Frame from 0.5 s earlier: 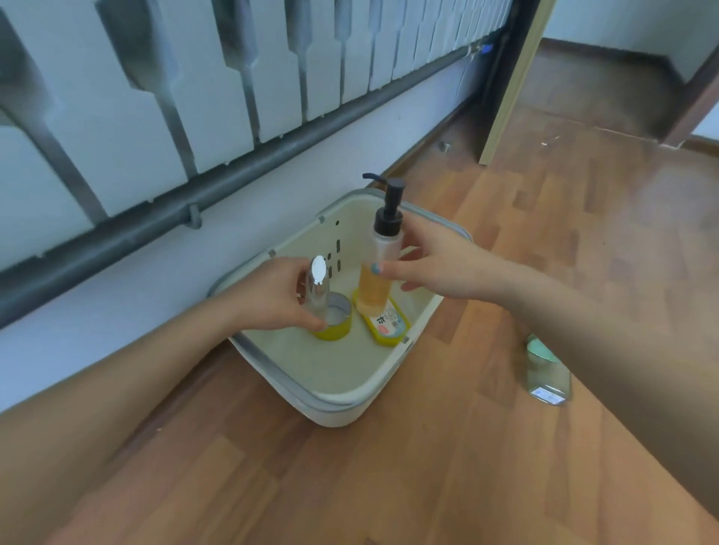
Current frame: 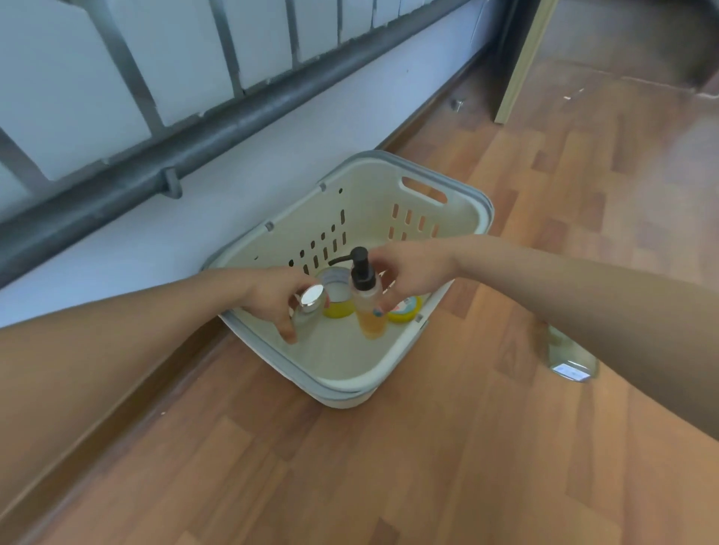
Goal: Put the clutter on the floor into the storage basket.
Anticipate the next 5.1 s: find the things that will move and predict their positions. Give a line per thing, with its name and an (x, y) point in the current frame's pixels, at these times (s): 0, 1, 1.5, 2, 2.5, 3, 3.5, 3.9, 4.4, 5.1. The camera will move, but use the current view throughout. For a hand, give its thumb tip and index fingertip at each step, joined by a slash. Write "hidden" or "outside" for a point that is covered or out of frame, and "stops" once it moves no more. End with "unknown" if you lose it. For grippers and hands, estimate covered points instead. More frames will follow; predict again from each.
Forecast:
pump bottle with amber liquid: (366, 299) (368, 317) stops
translucent green toothbrush case: (571, 352) (571, 352) (571, 352) (571, 352) (571, 352) (571, 352) (571, 352) (587, 321) (568, 320) (575, 301)
round jar with pink patterned lid: hidden hidden hidden hidden (648, 334) (648, 334) (648, 334) (648, 334) (626, 334) (623, 313)
left hand: (295, 343)/(327, 308) (290, 348)/(332, 319) (278, 328)/(306, 308) (338, 232)/(350, 203) (496, 234)/(502, 192) (668, 270)/(657, 237) (631, 301)/(610, 276) (629, 320)/(587, 276) (611, 333)/(553, 282) (613, 314)/(567, 271)
right hand: (373, 312)/(353, 282) (378, 330)/(354, 307) (394, 314)/(368, 294) (411, 248)/(388, 219) (557, 244)/(543, 204) (717, 289)/(702, 248) (708, 334)/(688, 291) (671, 354)/(665, 308) (632, 359)/(634, 308) (628, 336)/(631, 288)

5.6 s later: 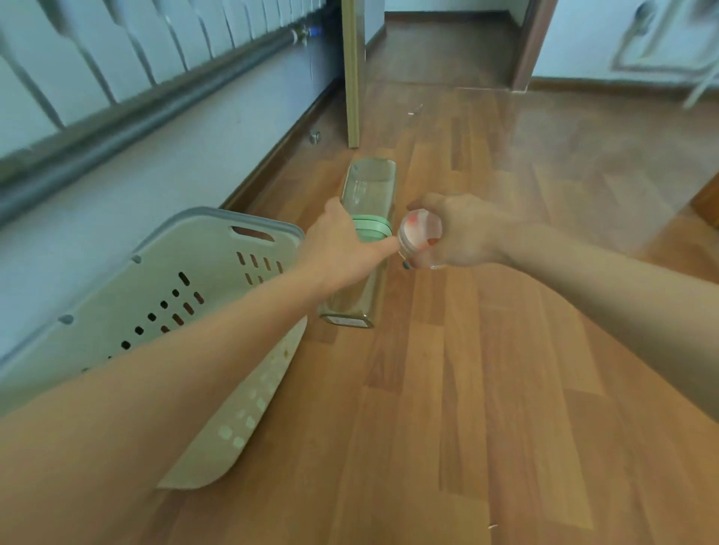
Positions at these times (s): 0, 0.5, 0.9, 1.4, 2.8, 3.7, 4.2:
translucent green toothbrush case: (362, 238) (165, 204) (102, 248) (141, 282) (169, 311) (133, 337) (133, 337)
round jar with pink patterned lid: (420, 235) (275, 231) (209, 260) (227, 283) (254, 333) (240, 333) (240, 333)
left hand: (401, 239)/(353, 208) (197, 195)/(152, 170) (130, 239)/(64, 205) (173, 289)/(114, 243) (203, 338)/(163, 293) (146, 370)/(115, 367) (121, 343)/(107, 314)
right hand: (404, 268)/(409, 209) (249, 268)/(257, 201) (180, 295)/(189, 228) (212, 318)/(213, 261) (253, 358)/(240, 304) (231, 335)/(225, 298) (190, 316)/(186, 280)

